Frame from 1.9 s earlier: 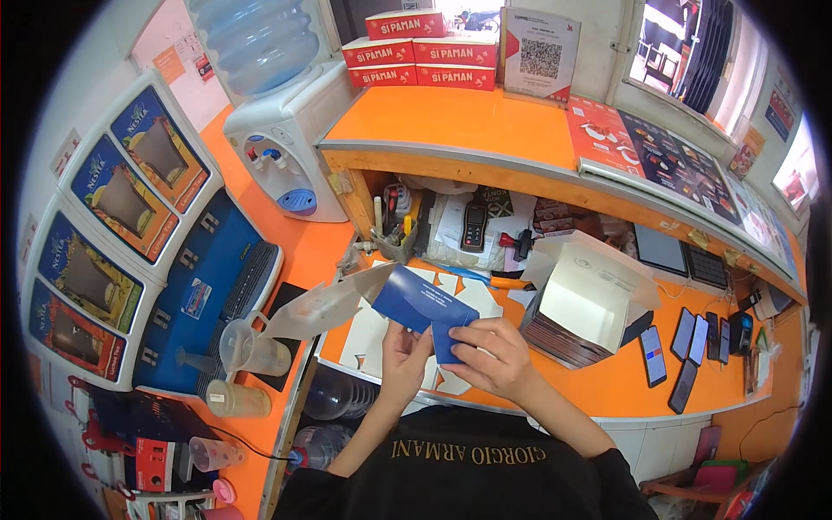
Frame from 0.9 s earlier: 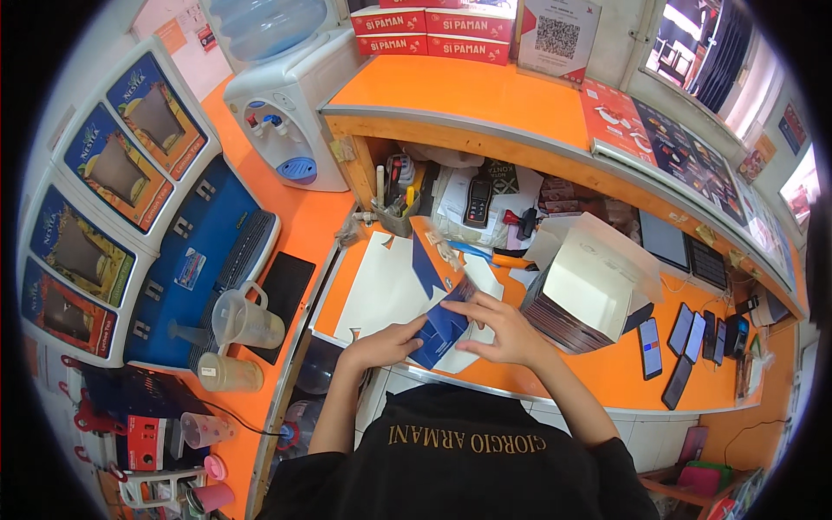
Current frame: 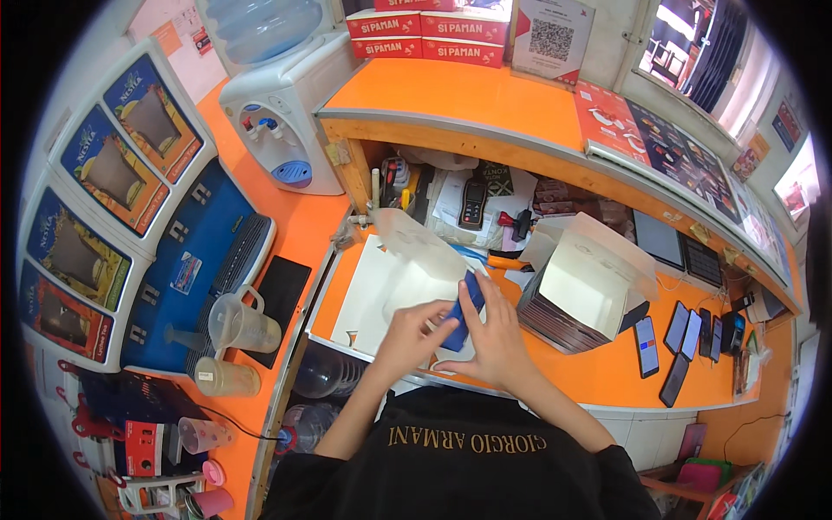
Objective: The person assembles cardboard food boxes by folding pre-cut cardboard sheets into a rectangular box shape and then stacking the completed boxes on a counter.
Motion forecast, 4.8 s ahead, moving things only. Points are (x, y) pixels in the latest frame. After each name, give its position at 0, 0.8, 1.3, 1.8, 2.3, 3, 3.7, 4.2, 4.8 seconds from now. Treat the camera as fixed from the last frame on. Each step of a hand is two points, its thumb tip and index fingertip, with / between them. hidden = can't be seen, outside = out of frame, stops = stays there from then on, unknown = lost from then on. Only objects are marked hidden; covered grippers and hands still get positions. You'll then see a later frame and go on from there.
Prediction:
blue and white cardboard food box: (435, 286) (576, 292) (595, 276) (581, 279) (576, 278) (578, 286) (579, 282) (593, 274) (593, 274)
smartphone with blue and red bar on its lit screen: (646, 347) (646, 347) (646, 347) (646, 347) (646, 347) (646, 347) (672, 317) (694, 289) (665, 322)
left hand: (456, 331)/(458, 317) (521, 331)/(535, 241) (548, 312)/(566, 247) (534, 278)/(545, 240) (535, 276)/(548, 237) (534, 283)/(551, 241) (546, 288)/(548, 242) (667, 410)/(709, 399) (620, 478)/(687, 482)
right hand: (447, 350)/(468, 290) (583, 364)/(643, 317) (627, 299)/(648, 288) (614, 320)/(631, 293) (612, 322)/(615, 298) (622, 315)/(628, 296) (652, 349)/(656, 348) (655, 401)/(669, 399) (638, 356)/(667, 352)

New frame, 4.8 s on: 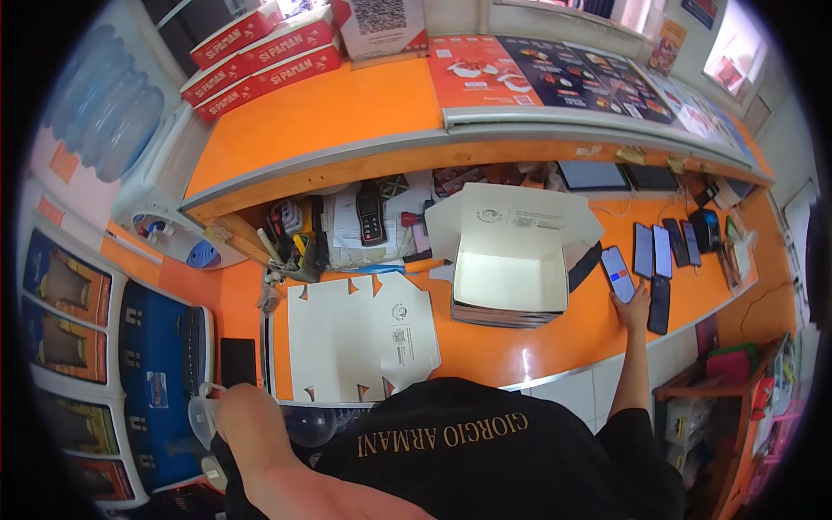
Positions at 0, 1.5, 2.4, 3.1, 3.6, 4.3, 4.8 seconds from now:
blue and white cardboard food box: (360, 338) (341, 349) (231, 334) (247, 347) (262, 330) (272, 309) (249, 324)
smartphone with blue and red bar on its lit screen: (619, 274) (632, 248) stops
left hand: outside (397, 342)/(388, 324) (200, 404)/(204, 373) (259, 337)/(256, 316) (298, 332)/(287, 315) (305, 331)/(296, 312) (296, 339)/(255, 321)
right hand: (611, 292)/(642, 276) (429, 351)/(432, 321) (375, 370)/(329, 378) (311, 395)/(283, 363) (324, 360)/(309, 337) (308, 342)/(315, 337) (315, 351)/(312, 342)

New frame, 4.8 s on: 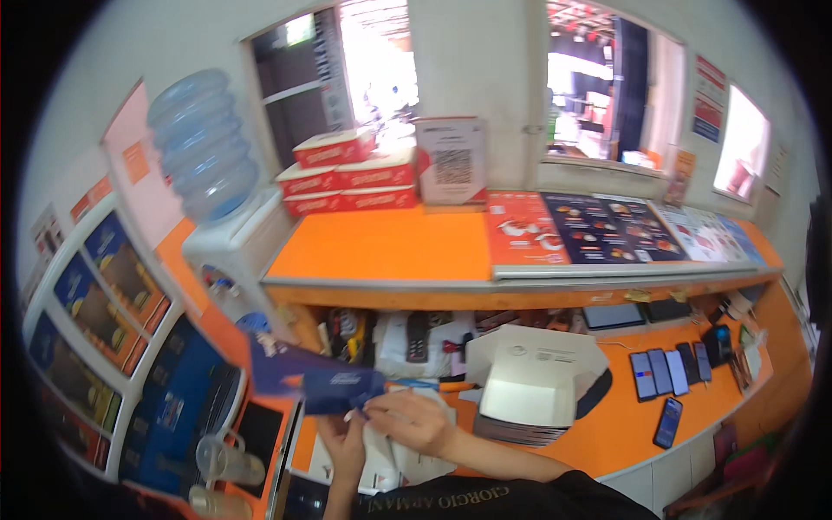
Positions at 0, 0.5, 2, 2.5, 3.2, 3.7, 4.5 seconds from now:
blue and white cardboard food box: (331, 386) (333, 371) (361, 398) (354, 395) (360, 424) (368, 410) (336, 417)
left hand: (357, 411)/(328, 387) (384, 409)/(367, 388) (352, 441)/(356, 429) (347, 437)/(359, 429) (378, 483)/(384, 465) (313, 425)/(329, 415) (369, 430)/(358, 407)
right hand: (376, 421)/(379, 412) (385, 418)/(384, 414) (395, 434)/(376, 396) (386, 430)/(385, 422) (399, 392)/(403, 371) (394, 485)/(382, 483) (380, 443)/(379, 432)

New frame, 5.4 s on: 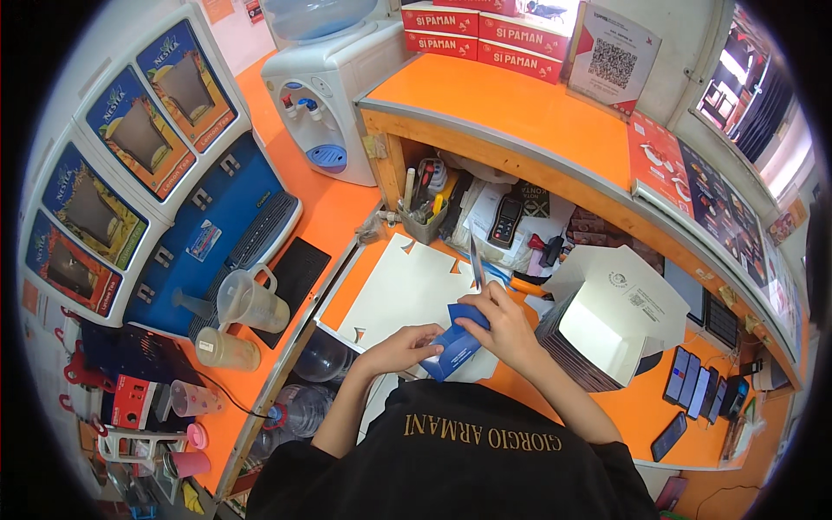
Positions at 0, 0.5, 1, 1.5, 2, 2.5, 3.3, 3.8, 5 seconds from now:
blue and white cardboard food box: (464, 328) (460, 316) (556, 285) (640, 319) (627, 305) (617, 309) (617, 310) (614, 318) (613, 320)
left hand: (444, 349)/(448, 341) (449, 340)/(453, 329) (481, 367)/(448, 235) (570, 363)/(587, 270) (573, 317)/(578, 271) (554, 309)/(575, 269) (564, 299)/(585, 266) (555, 309)/(577, 274) (499, 355)/(493, 311)
right hand: (461, 326)/(463, 304) (462, 356)/(467, 306) (532, 389)/(623, 297) (628, 375)/(670, 340) (643, 341)/(657, 325) (626, 362)/(639, 339) (629, 354)/(627, 344) (643, 349)/(650, 338) (580, 375)/(590, 366)

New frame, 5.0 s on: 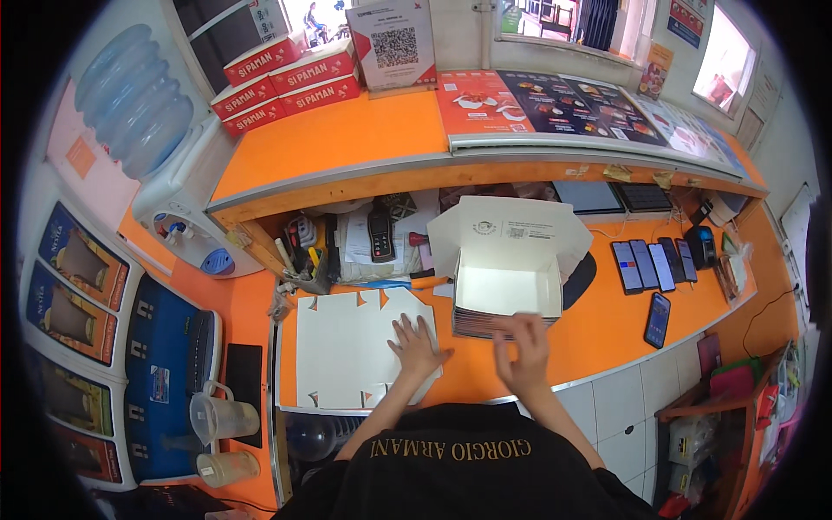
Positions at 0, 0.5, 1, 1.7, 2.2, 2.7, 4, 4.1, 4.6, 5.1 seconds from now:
blue and white cardboard food box: (361, 348) (361, 348) (358, 346) (335, 342) (294, 318) (266, 287) (241, 240) (231, 238) (318, 333) (337, 339)
left hand: (445, 350)/(417, 317) (435, 352)/(414, 318) (440, 354)/(415, 321) (403, 324)/(401, 309) (278, 337)/(285, 318) (261, 318)/(274, 297) (219, 277)/(217, 263) (227, 292)/(222, 278) (295, 323)/(293, 310) (317, 330)/(300, 311)
right hand: (501, 332)/(503, 319) (468, 366)/(468, 358) (442, 360)/(441, 353) (417, 328)/(416, 332) (416, 316)/(416, 307) (410, 301)/(407, 261) (331, 320)/(341, 253) (311, 329)/(327, 263) (413, 308)/(416, 277) (379, 337)/(377, 304)

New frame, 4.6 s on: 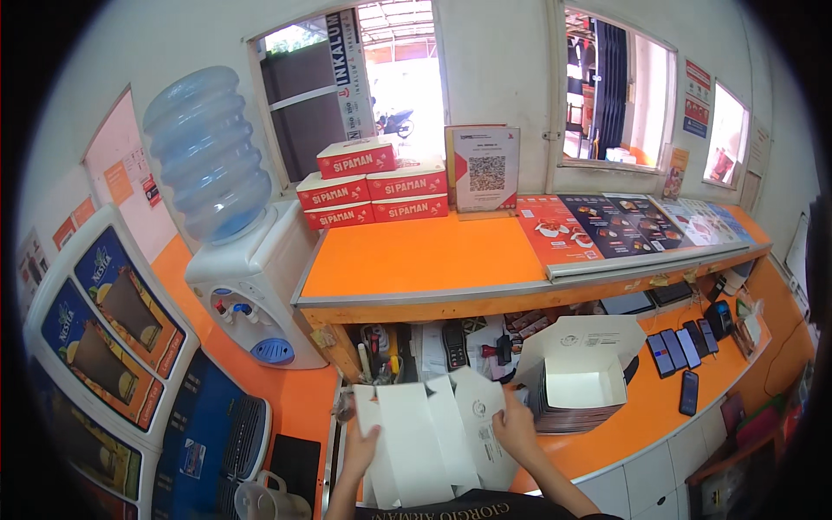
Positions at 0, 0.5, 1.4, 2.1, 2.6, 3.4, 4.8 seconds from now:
blue and white cardboard food box: (429, 435) (438, 442) (411, 384) (381, 402) (397, 394) (412, 434) (426, 408)
left hand: (374, 424)/(369, 411) (389, 431)/(372, 412) (366, 399)/(373, 388) (397, 391)/(395, 379) (410, 404)/(411, 389) (414, 458)/(422, 448) (372, 411)/(392, 407)
right hand: (501, 411)/(503, 384) (458, 439)/(457, 409) (408, 472)/(387, 451) (416, 414)/(422, 385) (424, 427)/(425, 409) (432, 450)/(426, 436) (434, 479)/(419, 475)

